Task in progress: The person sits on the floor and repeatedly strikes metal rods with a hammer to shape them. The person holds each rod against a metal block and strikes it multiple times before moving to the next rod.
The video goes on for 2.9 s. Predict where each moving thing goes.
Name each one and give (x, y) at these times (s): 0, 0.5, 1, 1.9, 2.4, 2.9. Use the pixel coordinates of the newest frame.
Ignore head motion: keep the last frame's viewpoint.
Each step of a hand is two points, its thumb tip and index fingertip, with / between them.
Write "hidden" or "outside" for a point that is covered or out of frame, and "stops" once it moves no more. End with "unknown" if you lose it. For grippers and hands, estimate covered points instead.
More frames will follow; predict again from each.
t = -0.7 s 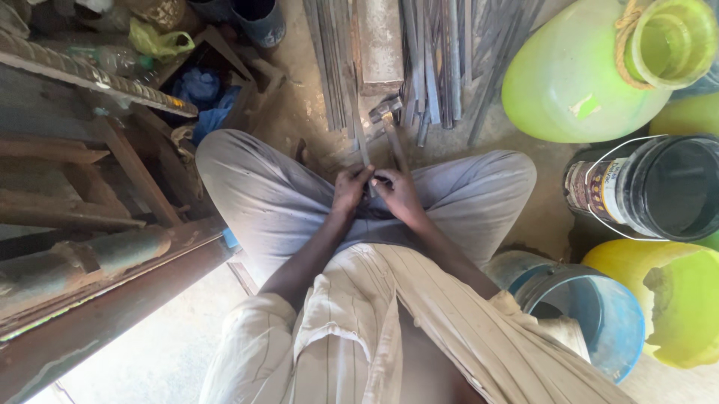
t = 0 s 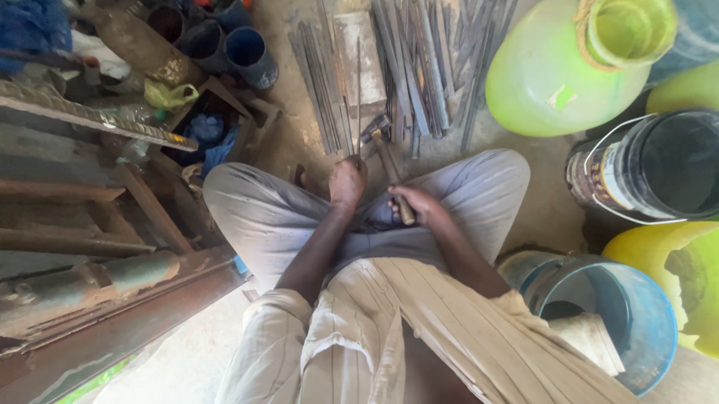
wooden-handled hammer: (390, 168) (412, 90) (404, 76) (410, 129) (406, 150) (404, 149)
flat metal rod: (358, 103) (364, 91) (364, 91) (362, 93) (366, 96) (388, 103)
left hand: (360, 160)/(358, 164) (357, 159)/(356, 163) (357, 154)/(355, 160) (357, 126)/(368, 139) (358, 103)/(376, 117) (396, 145)/(397, 149)
right hand: (391, 188)/(391, 192) (408, 160)/(413, 150) (406, 122)/(415, 122) (407, 164)/(407, 176) (404, 174)/(401, 184) (395, 175)/(395, 181)

